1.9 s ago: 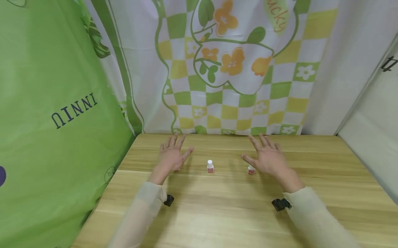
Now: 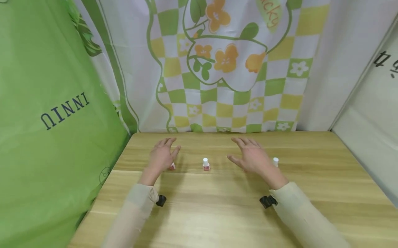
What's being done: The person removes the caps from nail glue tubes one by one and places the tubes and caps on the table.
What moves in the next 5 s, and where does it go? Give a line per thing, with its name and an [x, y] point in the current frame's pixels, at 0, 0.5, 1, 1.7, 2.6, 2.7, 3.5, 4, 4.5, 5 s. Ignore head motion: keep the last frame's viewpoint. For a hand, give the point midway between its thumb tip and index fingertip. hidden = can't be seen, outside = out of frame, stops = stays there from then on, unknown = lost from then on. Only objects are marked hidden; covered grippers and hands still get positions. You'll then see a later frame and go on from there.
left hand: [181, 142] [179, 143] [177, 144] [174, 145] [172, 147] [172, 147] [169, 148] [167, 150] [165, 151] [164, 153]
right hand: [233, 147] [231, 148] [227, 150] [223, 152] [218, 155] [217, 156] [211, 158] [209, 159] [207, 160] [206, 161]

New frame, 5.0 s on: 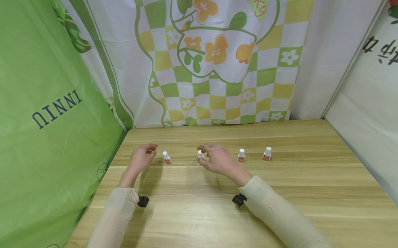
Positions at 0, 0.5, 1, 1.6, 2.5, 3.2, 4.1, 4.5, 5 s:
left hand: [160, 148] [160, 151] [160, 153] [162, 157] [165, 160] [166, 160] [167, 160] stops
right hand: [200, 153] [198, 155] [195, 155] [190, 155] [186, 156] [182, 156] [180, 157] stops

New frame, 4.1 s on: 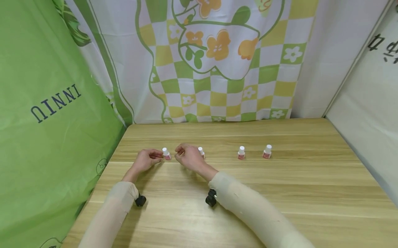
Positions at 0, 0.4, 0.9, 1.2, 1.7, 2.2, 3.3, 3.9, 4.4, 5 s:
right hand: [180, 153] [179, 153] [178, 152] [177, 152] [175, 152] [173, 151] [169, 151] stops

